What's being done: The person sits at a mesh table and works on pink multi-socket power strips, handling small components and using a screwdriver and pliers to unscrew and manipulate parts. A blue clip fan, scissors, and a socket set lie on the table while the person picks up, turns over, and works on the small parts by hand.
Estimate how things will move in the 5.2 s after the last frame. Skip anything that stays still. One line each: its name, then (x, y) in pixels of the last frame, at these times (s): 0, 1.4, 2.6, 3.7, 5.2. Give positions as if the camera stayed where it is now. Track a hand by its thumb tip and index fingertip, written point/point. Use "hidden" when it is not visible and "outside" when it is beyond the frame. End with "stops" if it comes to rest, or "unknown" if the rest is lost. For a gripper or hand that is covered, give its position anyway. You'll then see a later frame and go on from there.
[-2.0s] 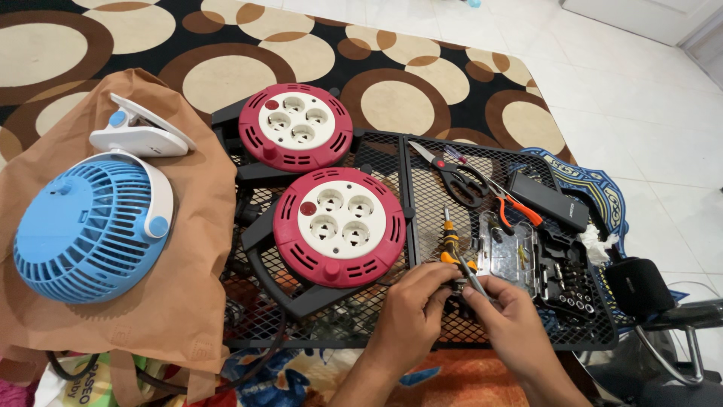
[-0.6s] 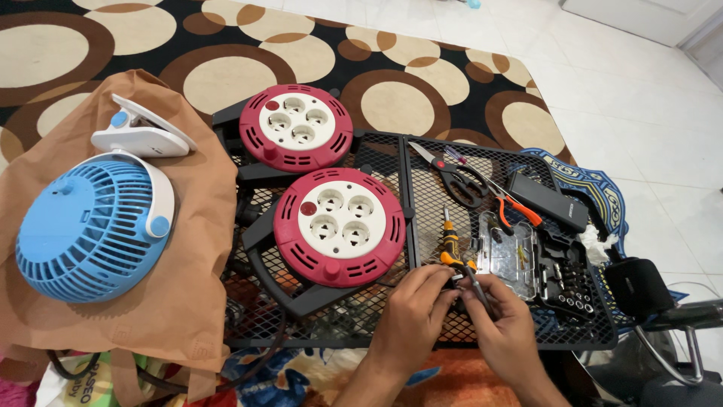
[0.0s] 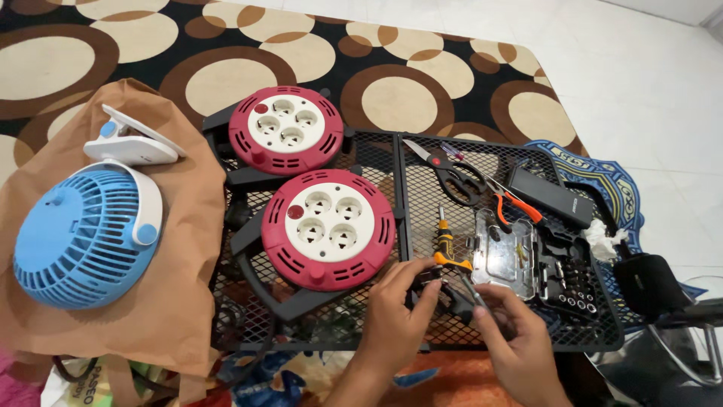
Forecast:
slim gray metal screwdriver: (479, 301) (484, 308) (508, 301) (504, 305) (492, 306)
black electrical plug with metal pins: (441, 287) (436, 291) (461, 294) (459, 297) (449, 298)
left hand: (437, 282)/(430, 261) (427, 290)/(424, 266) (459, 295)/(461, 272) (456, 303)/(457, 278) (447, 308)/(448, 281)
right hand: (478, 312)/(474, 291) (485, 318)/(484, 300) (513, 317)/(509, 293) (507, 316)/(505, 297) (495, 318)/(491, 297)

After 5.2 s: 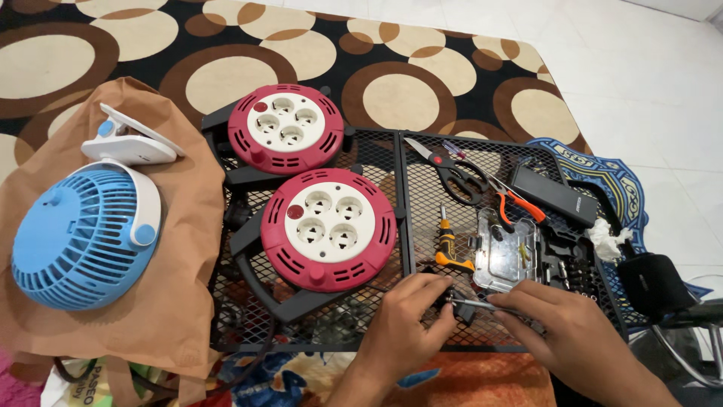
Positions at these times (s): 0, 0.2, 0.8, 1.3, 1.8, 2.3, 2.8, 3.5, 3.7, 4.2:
slim gray metal screwdriver: (495, 306) (495, 306) (497, 311) (479, 306) (476, 305) stops
left hand: (449, 308)/(450, 281) (449, 308)/(451, 281) (448, 305)/(448, 280) (436, 307)/(441, 281) (434, 305)/(441, 283) (432, 301)/(438, 282) (429, 304)/(441, 288) (430, 304)/(438, 290) (433, 299)/(434, 286) (433, 297)/(432, 286)
right hand: (497, 318)/(493, 297) (498, 317)/(494, 296) (498, 323)/(494, 299) (497, 328)/(483, 299) (483, 321)/(480, 302) (482, 324)/(477, 298) (471, 311)/(470, 320) (475, 314)/(472, 310) (476, 314)/(470, 309) (473, 306)/(467, 311)

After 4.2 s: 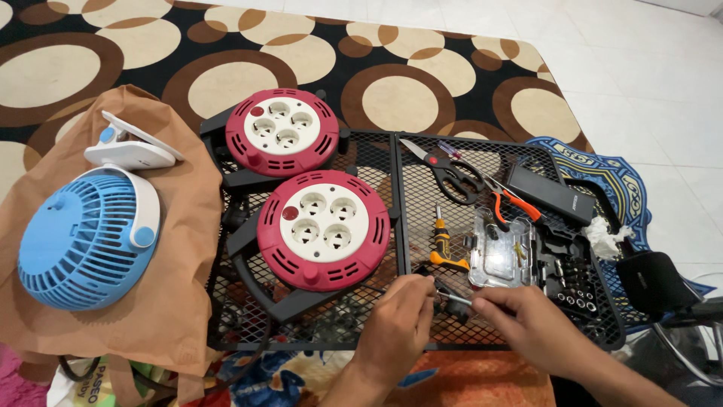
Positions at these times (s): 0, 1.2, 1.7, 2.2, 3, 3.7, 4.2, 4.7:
slim gray metal screwdriver: (471, 303) (488, 284) (487, 288) (483, 292) (478, 297) (482, 294) (474, 291) (461, 297)
left hand: (432, 297)/(431, 286) (430, 278)/(452, 251) (450, 291)/(447, 263) (443, 291)/(449, 262) (441, 296)/(445, 266) (433, 289)/(449, 265) (427, 288)/(441, 264) (414, 290)/(431, 264)
right hand: (473, 306)/(468, 311) (497, 295)/(494, 279) (495, 298)/(495, 284) (489, 305)/(491, 288) (479, 303)/(476, 306) (488, 299)/(491, 315) (480, 304)/(479, 287) (465, 312)/(467, 292)

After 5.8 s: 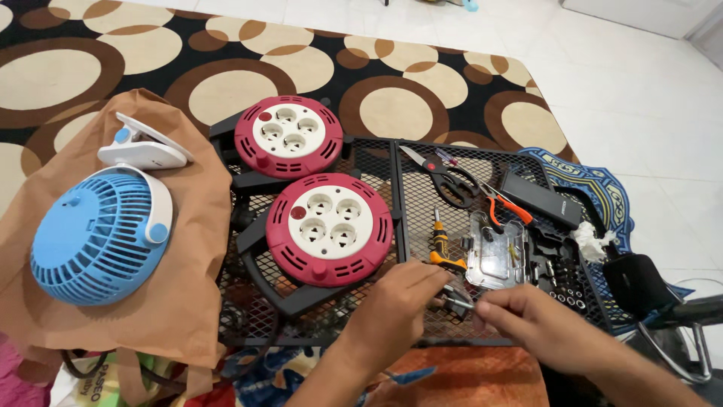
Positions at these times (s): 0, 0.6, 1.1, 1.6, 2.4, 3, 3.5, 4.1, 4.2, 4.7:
black electrical plug with metal pins: (448, 293) (445, 295) (428, 288) (431, 292) (437, 296) (434, 298) (442, 298) stops
left hand: (423, 299)/(445, 276) (420, 295)/(441, 274) (416, 296)/(424, 254) (414, 302)/(419, 272) (419, 304)/(433, 279) (411, 307)/(429, 282) (413, 299)/(434, 280) (431, 304)/(436, 274) stops
right hand: (478, 310)/(484, 331) (473, 318)/(472, 315) (480, 311)/(469, 311) (467, 306)/(464, 288) (473, 313)/(469, 292) (472, 313)/(465, 311) (469, 296)/(462, 323) (487, 321)/(481, 297) stops

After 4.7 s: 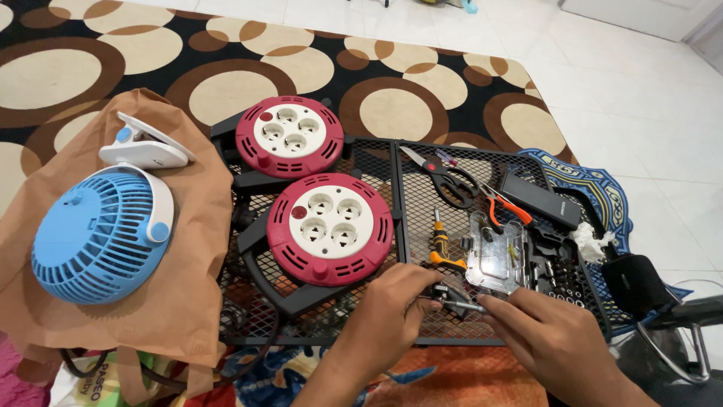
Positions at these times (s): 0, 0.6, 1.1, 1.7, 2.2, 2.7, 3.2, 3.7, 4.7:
slim gray metal screwdriver: (476, 308) (465, 309) (462, 303) (472, 289) (438, 284) (431, 282) (429, 281) (427, 274) (433, 274)
black electrical plug with metal pins: (441, 294) (438, 294) (428, 290) (418, 283) (403, 282) (400, 277) (400, 275) (402, 276) (410, 280)
left hand: (432, 304)/(439, 277) (412, 303)/(434, 279) (407, 298)/(424, 275) (400, 295)/(408, 264) (394, 295)/(403, 266) (395, 288)/(398, 259) (395, 287)/(401, 257) (396, 287)/(402, 258) (403, 291)/(406, 263)
right hand: (490, 323)/(483, 298) (476, 326)/(471, 301) (463, 312)/(459, 308) (455, 309)/(452, 296) (423, 294)/(415, 281) (418, 292)/(413, 279) (421, 290)/(414, 278) (421, 285)/(415, 283) (428, 285)/(423, 286)

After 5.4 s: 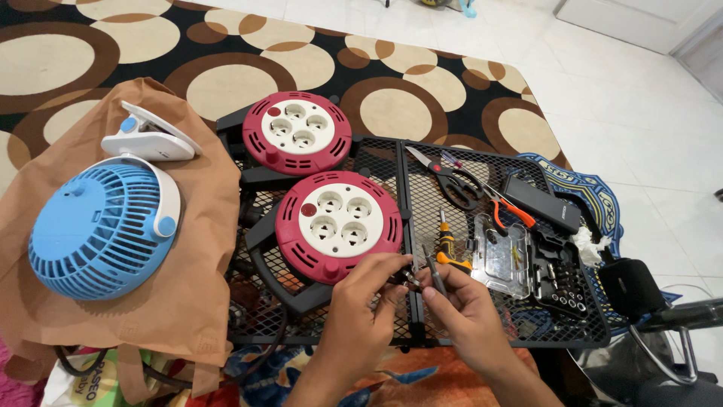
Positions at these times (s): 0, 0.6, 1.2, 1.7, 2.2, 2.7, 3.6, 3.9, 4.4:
slim gray metal screwdriver: (436, 278) (433, 275) (446, 263) (425, 268) (442, 271) (446, 269) (451, 270) (454, 271) (452, 278)
left hand: (400, 288)/(409, 260) (401, 289)/(405, 260) (407, 280)/(413, 256) (399, 283)/(401, 265) (400, 279)/(397, 259) (403, 280)/(405, 253) (421, 297)/(416, 261) (398, 282)/(394, 253) (418, 288)/(403, 246)
right hand: (428, 293)/(421, 284) (425, 290)/(416, 284) (433, 276)/(424, 261) (413, 277)/(408, 274) (431, 280)/(425, 278) (438, 279)/(434, 281) (440, 275)/(434, 276) (442, 276)/(436, 280) (441, 288)/(436, 286)

